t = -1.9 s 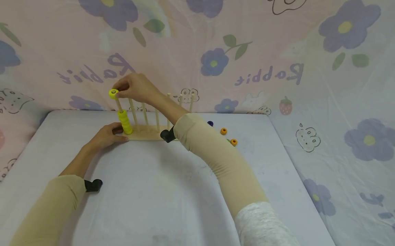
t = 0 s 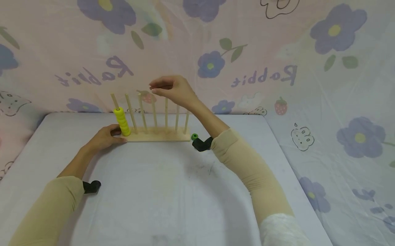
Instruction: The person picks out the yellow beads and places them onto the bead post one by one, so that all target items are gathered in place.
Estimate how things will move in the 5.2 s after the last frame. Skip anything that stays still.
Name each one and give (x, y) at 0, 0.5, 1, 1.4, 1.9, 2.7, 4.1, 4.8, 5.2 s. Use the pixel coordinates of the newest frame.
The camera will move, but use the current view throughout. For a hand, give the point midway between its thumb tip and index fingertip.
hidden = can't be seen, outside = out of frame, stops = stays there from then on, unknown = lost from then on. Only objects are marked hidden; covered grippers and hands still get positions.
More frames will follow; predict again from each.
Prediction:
right hand: (151, 87) (169, 97) (185, 109) (194, 119) (198, 132) (198, 144) (199, 146) (197, 148) (196, 149)

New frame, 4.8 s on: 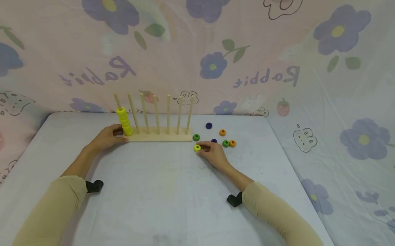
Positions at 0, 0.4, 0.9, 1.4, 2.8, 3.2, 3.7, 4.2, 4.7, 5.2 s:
yellow bead: (197, 148) (197, 148) (196, 146) (193, 140) (177, 120) (170, 109) (161, 102) (151, 93) (142, 88) (130, 84)
right hand: (199, 149) (198, 149) (197, 148) (195, 141) (177, 121) (170, 111) (160, 102) (150, 94) (140, 88) (129, 84)

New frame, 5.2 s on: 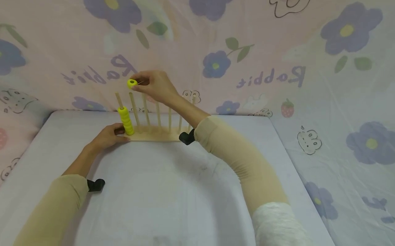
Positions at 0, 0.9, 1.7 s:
yellow bead: (132, 83) (117, 88) (116, 91)
right hand: (130, 84) (115, 88) (115, 91)

